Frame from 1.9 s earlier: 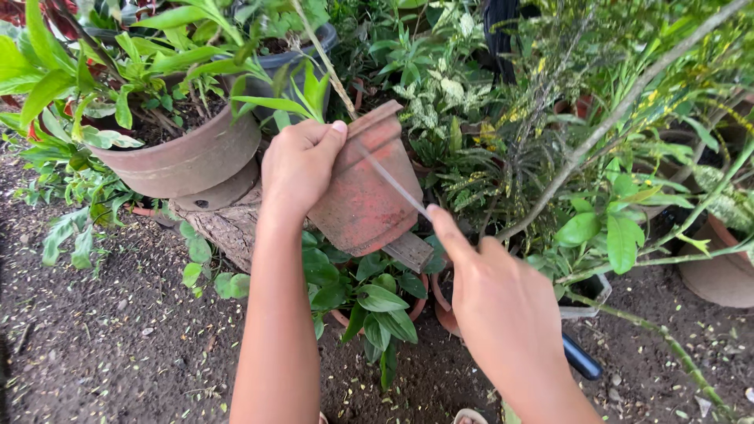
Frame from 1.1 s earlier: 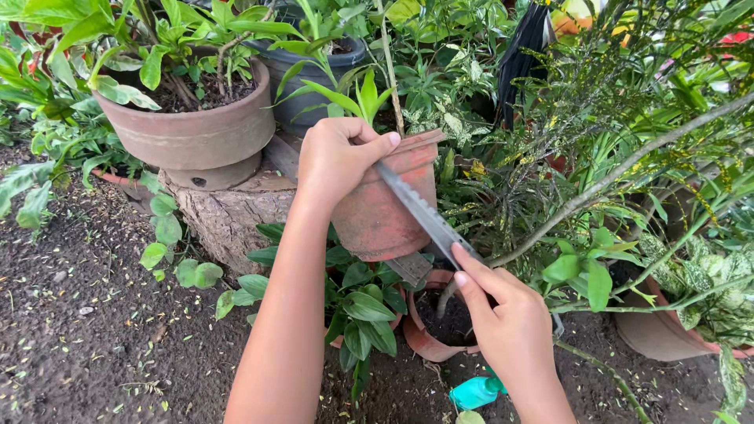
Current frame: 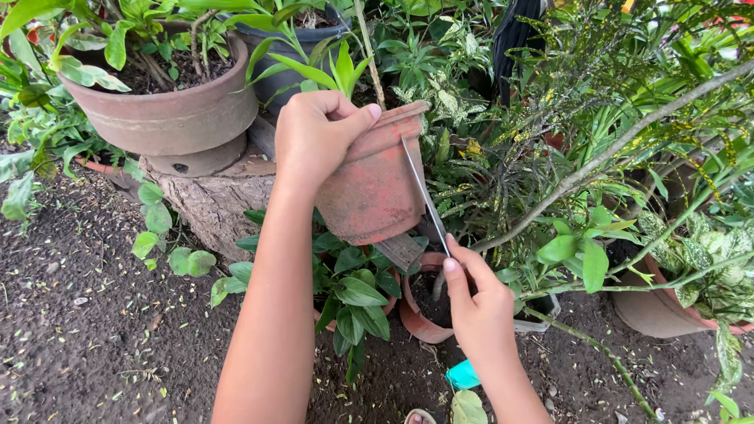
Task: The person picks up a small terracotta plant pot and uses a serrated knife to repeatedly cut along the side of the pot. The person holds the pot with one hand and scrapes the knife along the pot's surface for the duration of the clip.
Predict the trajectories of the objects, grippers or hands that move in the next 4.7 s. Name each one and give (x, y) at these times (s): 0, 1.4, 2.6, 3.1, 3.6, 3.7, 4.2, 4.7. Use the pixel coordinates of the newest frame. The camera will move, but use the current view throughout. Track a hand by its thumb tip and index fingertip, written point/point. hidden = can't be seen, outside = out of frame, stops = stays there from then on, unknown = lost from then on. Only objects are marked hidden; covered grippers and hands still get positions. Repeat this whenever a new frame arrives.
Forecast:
black-handled knife with perforated blade: (442, 234) (434, 235) (460, 221) (452, 221) (472, 208) (462, 215) (463, 212) (454, 224)
right hand: (448, 261)/(448, 238) (445, 261)/(437, 241) (469, 239)/(468, 220) (464, 244)/(460, 223) (483, 229)/(483, 212) (478, 239)/(476, 221) (478, 237)/(477, 219) (468, 248)/(467, 230)

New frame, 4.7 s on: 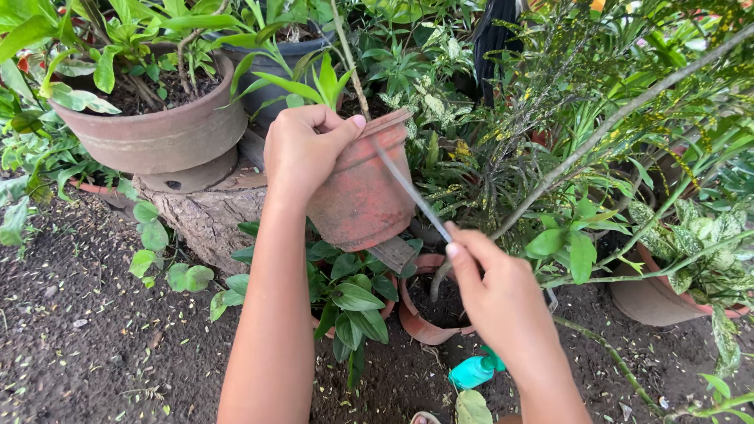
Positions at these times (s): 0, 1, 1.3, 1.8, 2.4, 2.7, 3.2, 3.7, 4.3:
black-handled knife with perforated blade: (438, 225) (440, 222) (451, 216) (459, 216) (492, 191) (487, 191) (495, 189) (487, 197) (464, 207)
left hand: (361, 121)/(343, 137) (359, 122)/(339, 141) (358, 123)/(338, 143) (353, 125)/(336, 141) (357, 131)/(338, 148) (359, 134)/(342, 148) (363, 139)/(345, 151) stops
right hand: (453, 247)/(452, 230) (453, 247)/(452, 230) (457, 232)/(456, 216) (468, 230)/(463, 222) (509, 186)/(523, 211) (502, 186)/(515, 213) (510, 183)/(532, 210) (503, 193)/(524, 224) (482, 212)/(506, 238)

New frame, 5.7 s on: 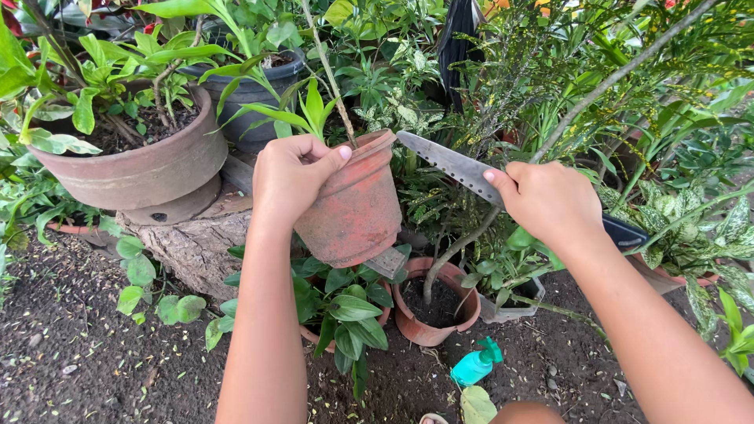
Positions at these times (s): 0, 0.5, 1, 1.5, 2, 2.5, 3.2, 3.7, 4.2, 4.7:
small terracotta plant pot: (348, 206) (348, 207) (349, 206) (351, 205) (351, 204) (353, 204) (352, 203) (352, 201) (347, 195) (336, 195)
black-handled knife with perforated blade: (478, 179) (485, 160) (474, 178) (474, 186) (471, 192) (469, 194) (459, 198) (450, 205) (429, 252) (409, 242)
left hand: (347, 153)/(329, 167) (346, 154)/(330, 167) (348, 154)/(332, 166) (354, 155)/(338, 166) (355, 152)/(338, 163) (357, 153)/(340, 163) (345, 142)/(333, 156) (344, 141)/(333, 153) (316, 135)/(310, 151) (297, 135)/(296, 150)
right hand: (489, 174)/(515, 192) (496, 153)/(526, 168) (487, 175)/(514, 195) (488, 185)/(518, 203) (483, 190)/(512, 211) (482, 193)/(510, 211) (471, 199)/(501, 222) (469, 208)/(496, 228) (439, 273)/(434, 251) (429, 262)/(415, 237)

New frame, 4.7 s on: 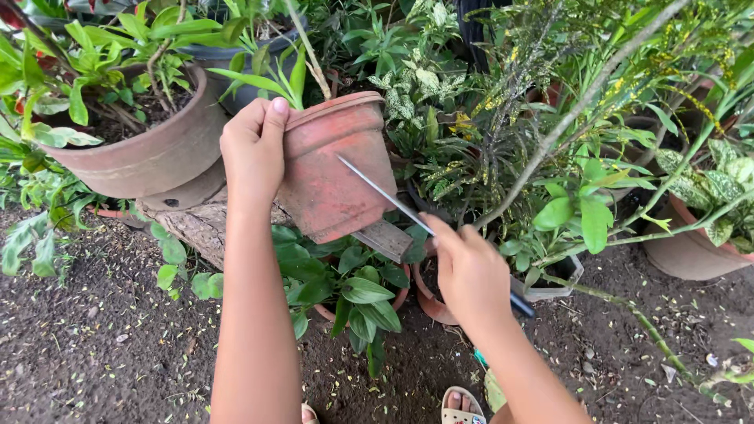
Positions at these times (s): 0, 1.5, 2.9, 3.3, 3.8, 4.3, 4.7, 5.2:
small terracotta plant pot: (333, 168) (346, 169) (355, 174) (354, 177) (348, 173) stops
black-handled knife with perforated blade: (418, 220) (448, 198) (445, 192) (436, 211) (432, 201) (428, 207) (424, 206) (432, 203)
left hand: (280, 100)/(283, 118) (304, 110)/(296, 138) (340, 112)/(320, 136) (339, 113)/(321, 137) (321, 105)/(307, 133) (319, 107)/(306, 138) (317, 106)/(306, 136) (319, 108)/(306, 143)
right hand: (441, 243)/(424, 214) (464, 195)/(472, 211) (458, 192)/(470, 211) (452, 215)/(464, 232) (446, 203)/(459, 213) (441, 208)/(456, 217) (438, 209)/(453, 216) (445, 203)/(459, 213)

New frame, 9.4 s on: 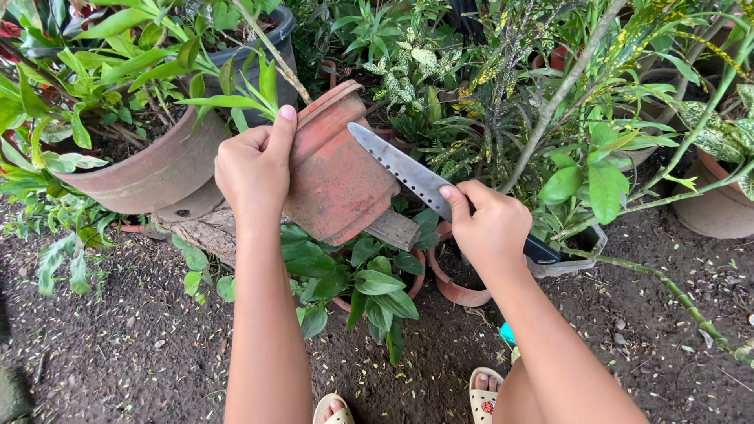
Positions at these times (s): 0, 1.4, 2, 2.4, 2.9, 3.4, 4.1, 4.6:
black-handled knife with perforated blade: (431, 188) (437, 226) (435, 234) (441, 227) (437, 237) (438, 214) (428, 216) (437, 212)
right hand: (444, 187)/(458, 193) (446, 233)/(458, 248) (445, 241)/(457, 252) (449, 234)/(463, 245) (448, 244)/(461, 256) (448, 221)/(460, 235) (440, 222)/(453, 234) (445, 217)/(458, 229)

